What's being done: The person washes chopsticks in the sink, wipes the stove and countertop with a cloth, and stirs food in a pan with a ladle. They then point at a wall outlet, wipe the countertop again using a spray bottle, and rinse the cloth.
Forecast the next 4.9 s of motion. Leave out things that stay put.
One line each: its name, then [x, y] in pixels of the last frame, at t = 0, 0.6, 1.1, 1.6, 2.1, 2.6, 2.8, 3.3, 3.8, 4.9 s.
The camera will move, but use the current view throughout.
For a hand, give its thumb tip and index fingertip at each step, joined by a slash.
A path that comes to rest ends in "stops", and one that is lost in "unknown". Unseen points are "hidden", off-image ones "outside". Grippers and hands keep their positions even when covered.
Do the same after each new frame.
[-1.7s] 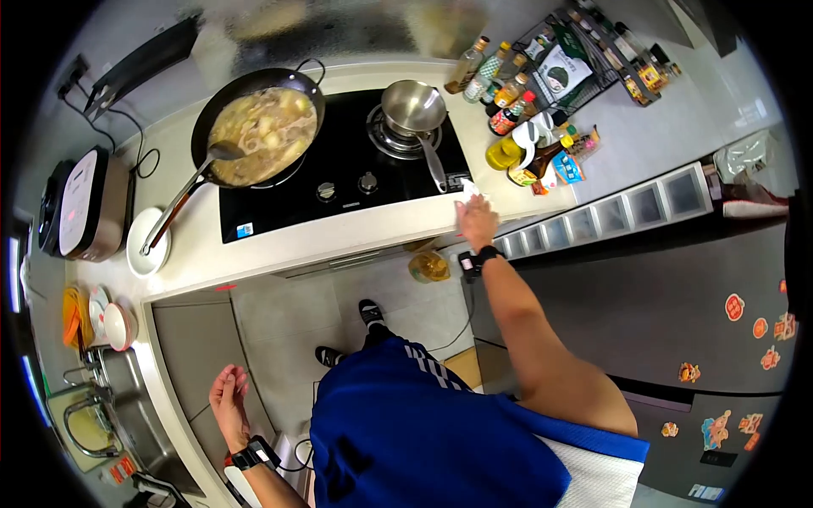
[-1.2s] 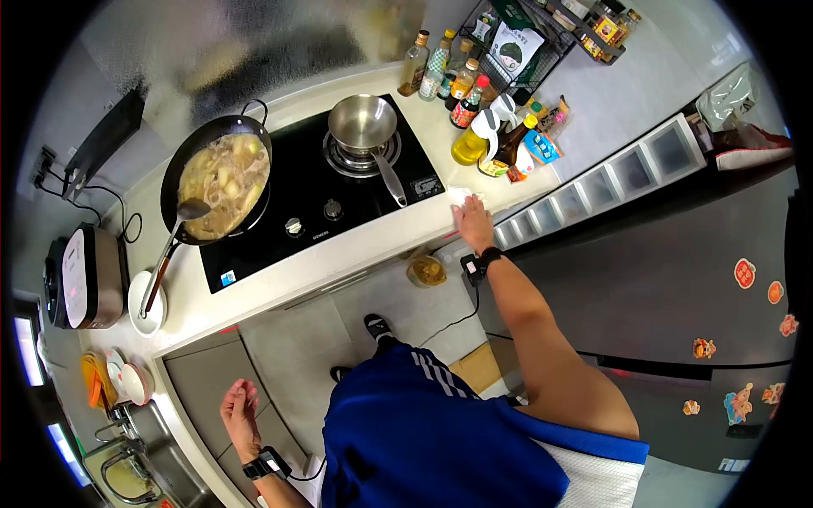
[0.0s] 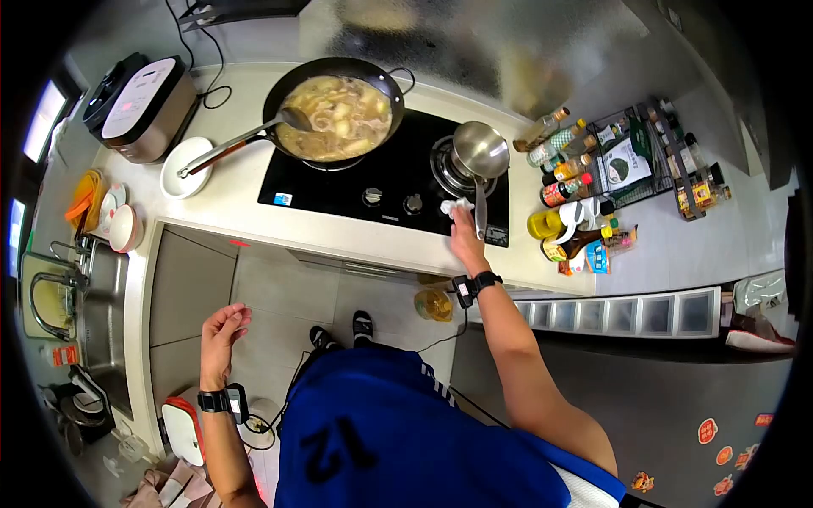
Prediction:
crumpled white wipe: [455, 207] [421, 212] [537, 146] [532, 181] [556, 146] [441, 119] [411, 139] [407, 117] hidden [444, 109]
small steel saucepan: [480, 151] [480, 151] [480, 151] [479, 150] [476, 164] [382, 279] [363, 285] [370, 266] [361, 260] [350, 249]
left hand: [237, 314]/[244, 307] [195, 341]/[200, 334] [311, 307]/[311, 286] [487, 216]/[481, 219] [475, 248]/[467, 253] [405, 384]/[394, 391] [406, 385]/[396, 399] [418, 366]/[409, 384] [411, 364]/[401, 376] [399, 348]/[388, 359]
right hand: [453, 226]/[453, 206] [434, 213]/[432, 202] [552, 154]/[552, 142] [549, 188]/[545, 174] [571, 152]/[571, 137] [455, 116]/[441, 110] [438, 128]/[418, 129] [412, 125]/[404, 113] [396, 123]/[384, 114] [442, 115]/[440, 108]

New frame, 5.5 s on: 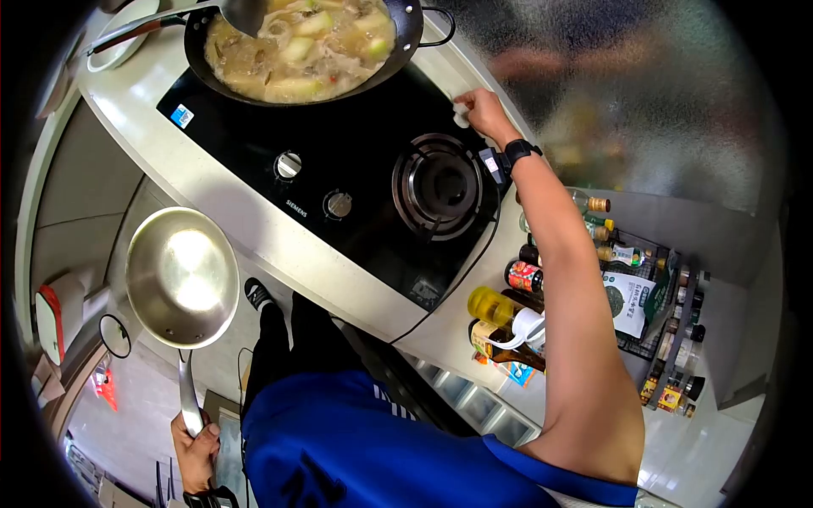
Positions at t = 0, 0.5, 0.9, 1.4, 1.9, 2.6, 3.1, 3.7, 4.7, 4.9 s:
crumpled white wipe: [461, 114] [400, 124] [355, 141] [330, 144] [306, 159] [267, 184] [329, 273] [439, 360] [429, 341] [403, 329]
small steel saucepan: [182, 278] [172, 290] [158, 304] [142, 314] [129, 329] [130, 320] [182, 299] [455, 209] [476, 188] [476, 185]
left hand: [215, 425]/[204, 429] [209, 432]/[198, 434] [201, 438]/[192, 442] [190, 447]/[180, 448] [185, 453]/[178, 457] [177, 448]/[168, 450] [192, 437]/[182, 437] [370, 335]/[360, 331] [440, 291]/[425, 304] [429, 297]/[407, 285]
right hand: [470, 112]/[459, 103] [401, 127]/[397, 113] [364, 152]/[353, 146] [332, 154]/[326, 145] [244, 185]/[252, 181] [272, 217]/[269, 202] [332, 285]/[328, 275] [447, 370]/[455, 354] [441, 345]/[440, 328] [419, 337]/[419, 321]

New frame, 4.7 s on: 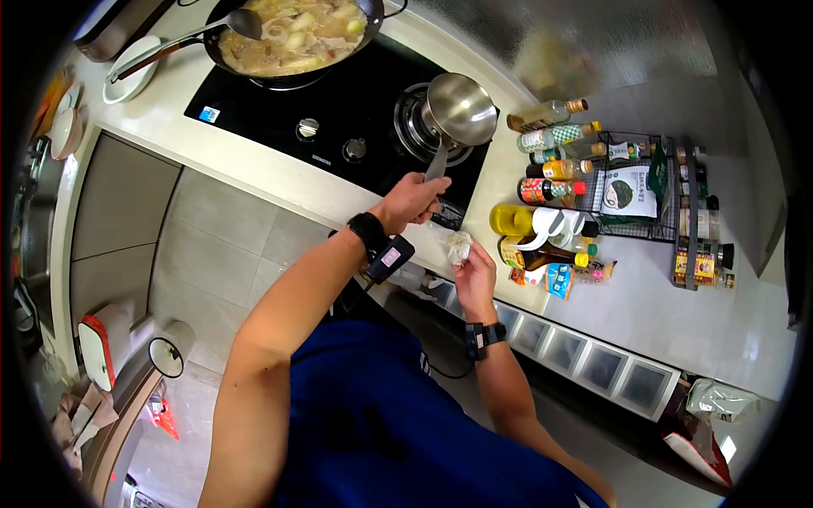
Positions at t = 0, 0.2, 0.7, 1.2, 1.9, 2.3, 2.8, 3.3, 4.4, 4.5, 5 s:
crumpled white wipe: [457, 246] [432, 243] [371, 141] [379, 119] [291, 97] [260, 114] [174, 129] [160, 93] stops
long metal ladle: [187, 37] [187, 37] [187, 37] [187, 37] [187, 37] [187, 37] [187, 37] [187, 37] [221, 38] [227, 36] [345, 21]
left hand: [449, 180]/[439, 195] [440, 184]/[423, 191] [182, 285]/[191, 278] [145, 357]/[151, 351] [91, 306]/[97, 302] [68, 276]/[74, 273] [49, 248]/[55, 246] [44, 241]/[48, 240] [45, 253]/[50, 252] [47, 248]/[51, 248] [54, 233]/[58, 232]
right hand: [469, 247]/[464, 233] [448, 246]/[445, 234] [375, 182]/[376, 157] [374, 136]/[382, 130] [263, 121]/[291, 100] [245, 143]/[251, 116] [161, 150]/[164, 130] [142, 118]/[145, 98] [158, 46]/[153, 49] [161, 58]/[155, 57] [328, 15]/[337, 5]

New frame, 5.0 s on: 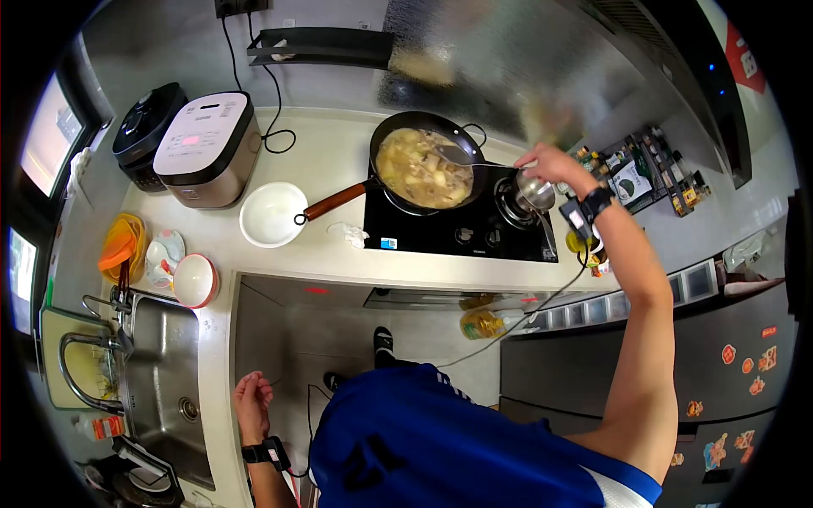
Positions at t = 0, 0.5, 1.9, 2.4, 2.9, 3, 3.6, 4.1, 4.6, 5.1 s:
long metal ladle: [485, 164] [497, 175] [465, 159] [467, 168] [472, 185] [473, 185] [460, 173] [449, 132] [442, 142] [488, 155]
left hand: [253, 376]/[258, 374] [256, 382]/[261, 379] [228, 380]/[234, 378] [210, 373]/[215, 371] [211, 369]/[215, 366] [211, 368]/[217, 365] [218, 368]/[223, 365] [223, 372]/[229, 368] [227, 379]/[233, 376] [230, 367]/[236, 365]
right hand: [525, 175]/[516, 166] [525, 146]/[518, 146] [496, 171]/[498, 166] [510, 185]/[512, 184] [525, 203]/[528, 202] [524, 204]/[526, 202] [498, 182]/[501, 185] [492, 142]/[478, 137] [483, 161]/[468, 154] [526, 178]/[517, 165]

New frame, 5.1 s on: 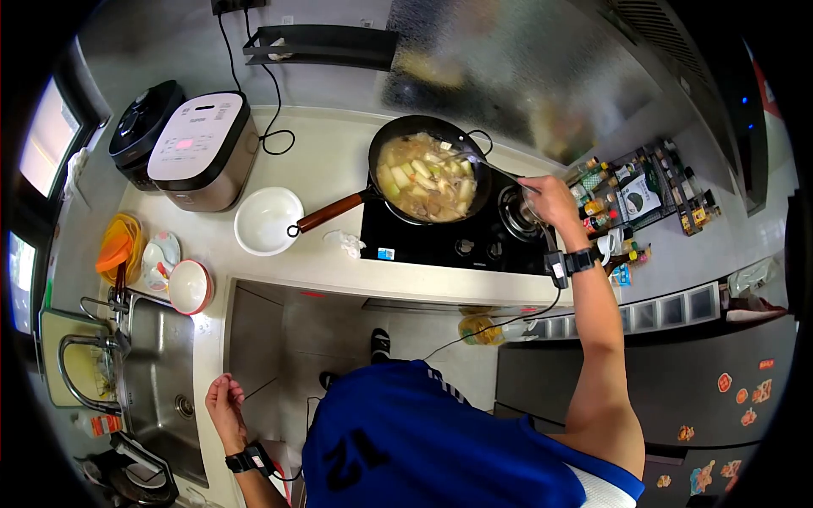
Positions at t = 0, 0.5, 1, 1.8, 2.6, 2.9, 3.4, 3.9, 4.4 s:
long metal ladle: [493, 166] [491, 188] [458, 165] [480, 207] [490, 192] [478, 209] [472, 191] [473, 185] [466, 161]
right hand: [531, 196]/[523, 182] [534, 217]/[525, 204] [497, 192]/[487, 181] [535, 223]/[520, 211] [536, 220]/[527, 204] [526, 227]/[513, 213] [516, 217]/[506, 202] [500, 202]/[489, 190] [485, 184]/[480, 171]

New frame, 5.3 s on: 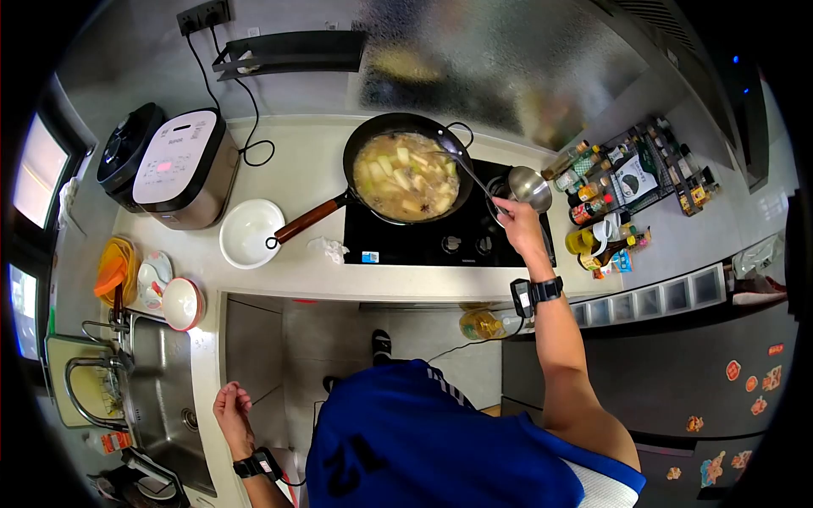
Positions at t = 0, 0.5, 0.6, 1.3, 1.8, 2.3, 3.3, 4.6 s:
long metal ladle: [474, 175] [452, 197] [451, 190] [456, 165] [454, 200] [465, 180] [284, 252] [294, 254]
left hand: [230, 386]/[235, 384] [237, 381]/[242, 378] [237, 382]/[242, 379] [237, 387]/[243, 385] [232, 385]/[237, 382] [230, 378]/[235, 376] [224, 417]/[228, 414] [234, 398]/[236, 394]
right hand: [500, 216]/[496, 200] [485, 231]/[479, 217] [485, 225]/[478, 211] [482, 201]/[480, 183] [495, 240]/[489, 225] [498, 227]/[496, 212] [325, 278]/[318, 267] [356, 297]/[350, 279]

